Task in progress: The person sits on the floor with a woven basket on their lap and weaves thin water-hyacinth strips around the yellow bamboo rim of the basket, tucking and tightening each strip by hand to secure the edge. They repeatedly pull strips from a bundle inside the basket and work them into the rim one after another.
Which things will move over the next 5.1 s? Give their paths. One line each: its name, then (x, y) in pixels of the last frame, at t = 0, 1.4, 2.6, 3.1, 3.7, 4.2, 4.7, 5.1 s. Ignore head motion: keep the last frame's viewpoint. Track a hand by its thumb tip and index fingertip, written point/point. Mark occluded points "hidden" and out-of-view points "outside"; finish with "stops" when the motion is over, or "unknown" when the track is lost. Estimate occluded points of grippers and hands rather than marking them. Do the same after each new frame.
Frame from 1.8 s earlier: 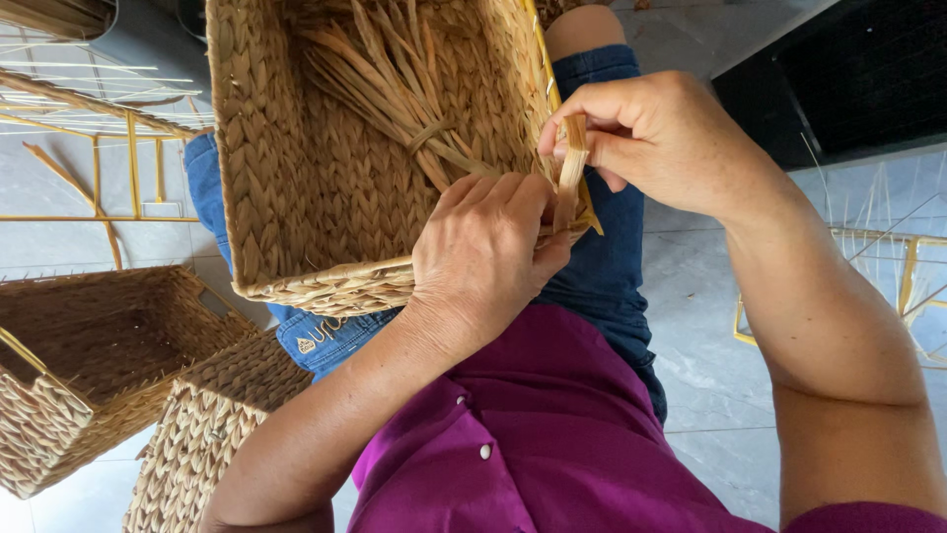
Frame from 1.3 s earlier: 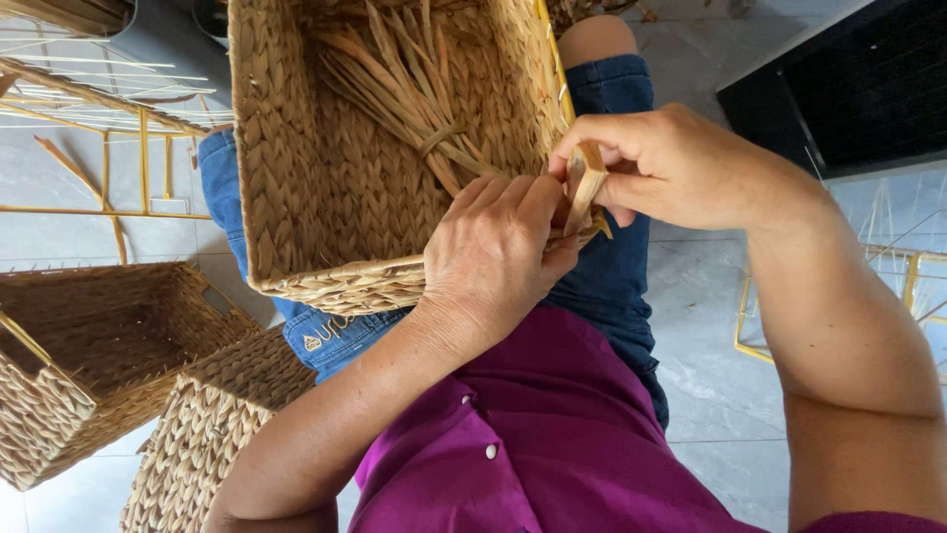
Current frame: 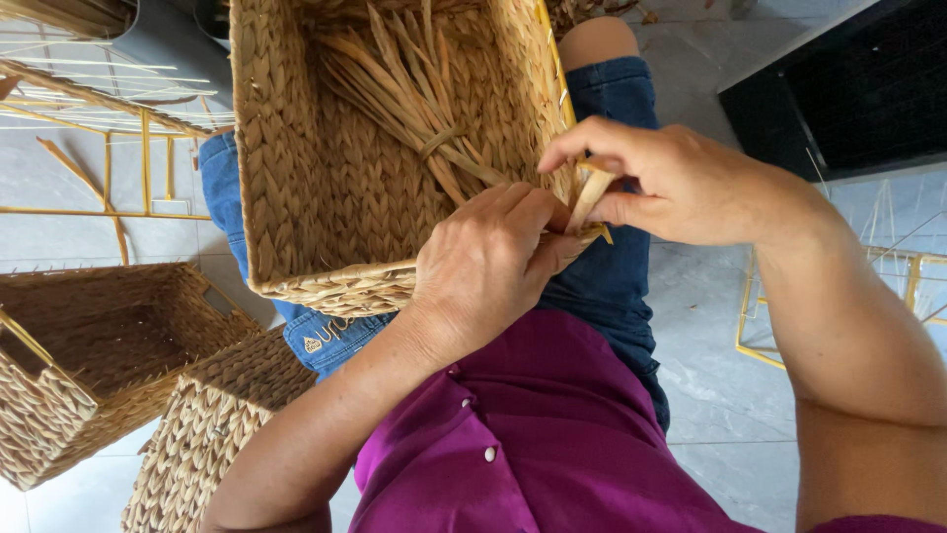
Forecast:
water-hyacinth strip: (590, 192) (610, 299) (621, 155) (592, 182) (584, 191) (575, 189) (622, 276) (637, 246)
left hand: (575, 248)/(550, 226) (569, 214)/(545, 221) (576, 238)/(561, 224) (566, 235)/(553, 219) (580, 235)/(561, 223) (568, 228)/(549, 220) (571, 226)/(548, 225) (558, 246)/(564, 216)
right hand: (592, 215)/(556, 165) (615, 280)/(610, 271) (642, 109)/(623, 94) (597, 154)/(570, 151) (599, 191)/(561, 163) (574, 238)/(585, 234) (647, 284)/(656, 265) (720, 249)/(682, 274)

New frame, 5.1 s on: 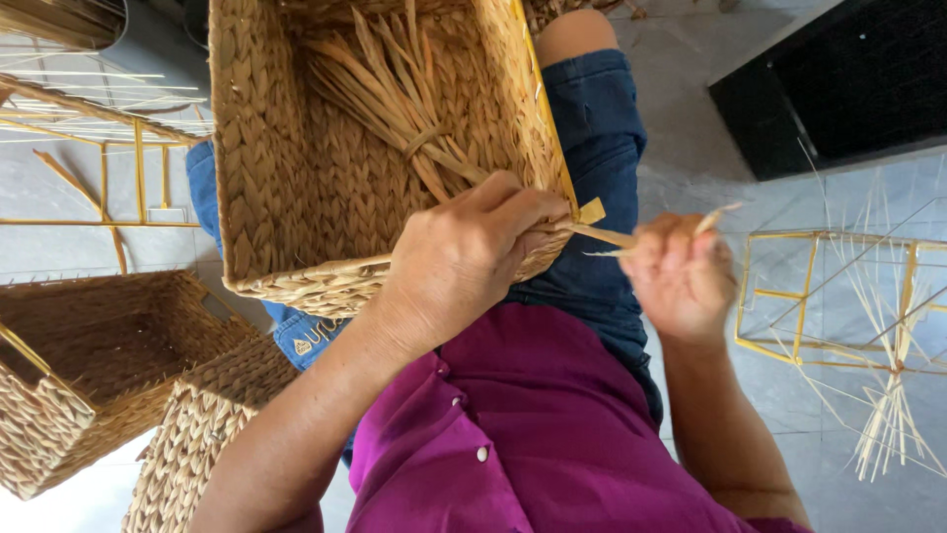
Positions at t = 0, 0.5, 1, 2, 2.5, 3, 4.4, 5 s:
woven basket with yellow rim: (388, 151) (390, 147) (388, 145) (387, 147) (385, 140) (299, 149) (392, 90) (408, 98)
water-hyacinth strip: (629, 240) (638, 167) (661, 249) (660, 252) (547, 121) (323, 137) (355, 162) (342, 159)
left hand: (547, 241)/(551, 210) (559, 242)/(552, 223) (557, 238)/(592, 178) (567, 216)/(561, 209) (586, 212)/(556, 212) (353, 270)/(329, 291) (343, 221)/(329, 199) (364, 228)/(329, 201)
right hand: (710, 240)/(674, 267) (709, 117)/(668, 136) (779, 237)/(709, 262) (758, 256)/(718, 250) (528, 67)/(521, 75) unknown

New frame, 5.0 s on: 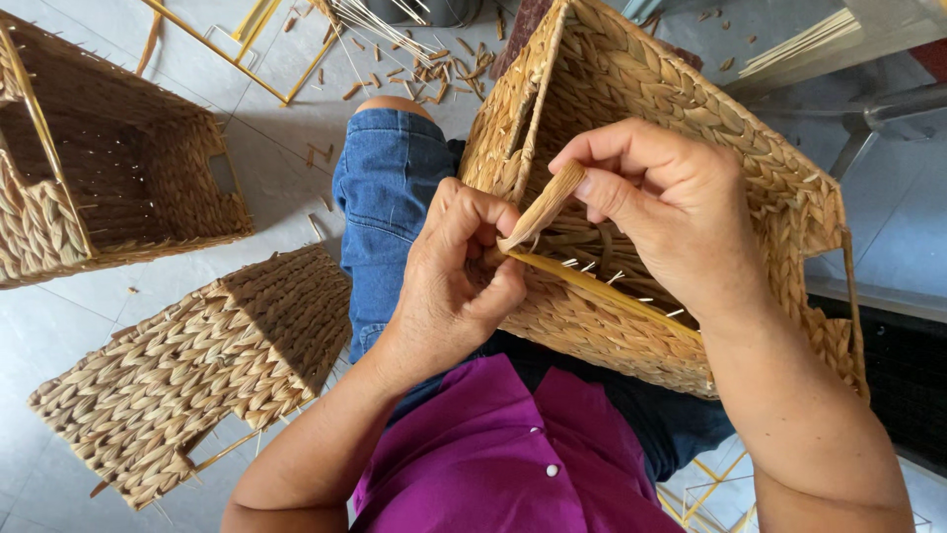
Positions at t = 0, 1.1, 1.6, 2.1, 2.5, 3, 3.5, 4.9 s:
woven basket with yellow rim: (654, 207) (654, 209) (652, 212) (655, 209) (656, 210) (665, 209) (664, 208) (674, 208)
water-hyacinth strip: (547, 203) (537, 219) (521, 222) (514, 216) (504, 254) (513, 246) (492, 302) (538, 218)
left hand: (512, 266)/(510, 231) (514, 268)/(482, 230) (509, 265)/(473, 235) (522, 270)/(508, 262) (502, 318)/(480, 301) (491, 248)/(489, 235) (486, 258)/(495, 228) (514, 243)/(514, 228)
right hand: (575, 175)/(564, 163) (546, 219)/(536, 204) (524, 228)/(522, 217) (525, 234)/(520, 233) (520, 237)/(513, 223) (516, 289)/(511, 277) (478, 372)/(469, 355) (567, 204)/(561, 190)

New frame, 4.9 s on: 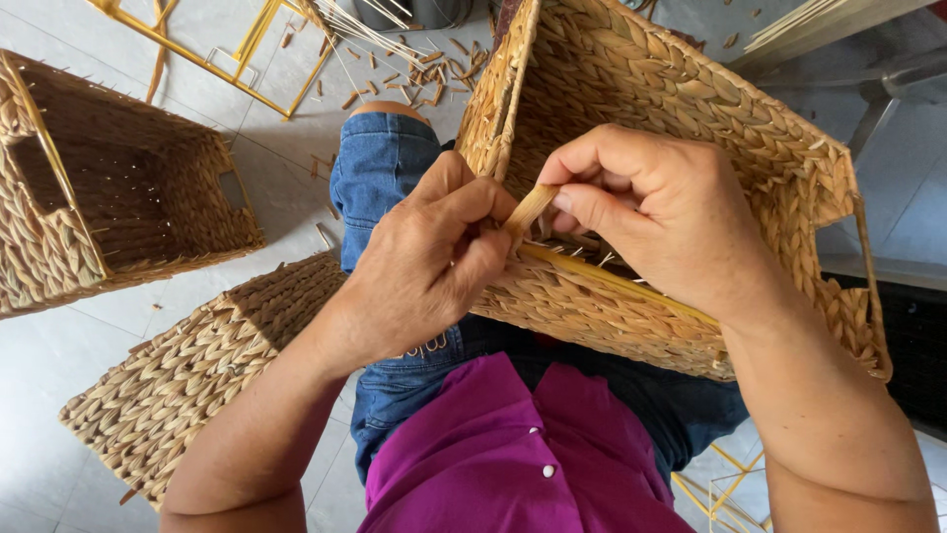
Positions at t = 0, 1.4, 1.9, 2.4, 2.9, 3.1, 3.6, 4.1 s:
water-hyacinth strip: (530, 210) (536, 222) (528, 224) (527, 217) (528, 217) (527, 211) (529, 293) (527, 301)
left hand: (506, 237)/(507, 222) (510, 266)/(507, 224) (519, 263)/(512, 226) (511, 230)/(504, 229) (510, 214)/(498, 214) (510, 210)/(497, 211) (523, 215)/(500, 211) (489, 257)/(517, 227)
right hand: (558, 194)/(551, 180) (538, 215)/(537, 197) (543, 227)/(542, 207) (545, 238)/(549, 236) (533, 274)/(546, 262) (533, 265)/(537, 259) (551, 302)/(540, 284) (530, 324)/(522, 314)

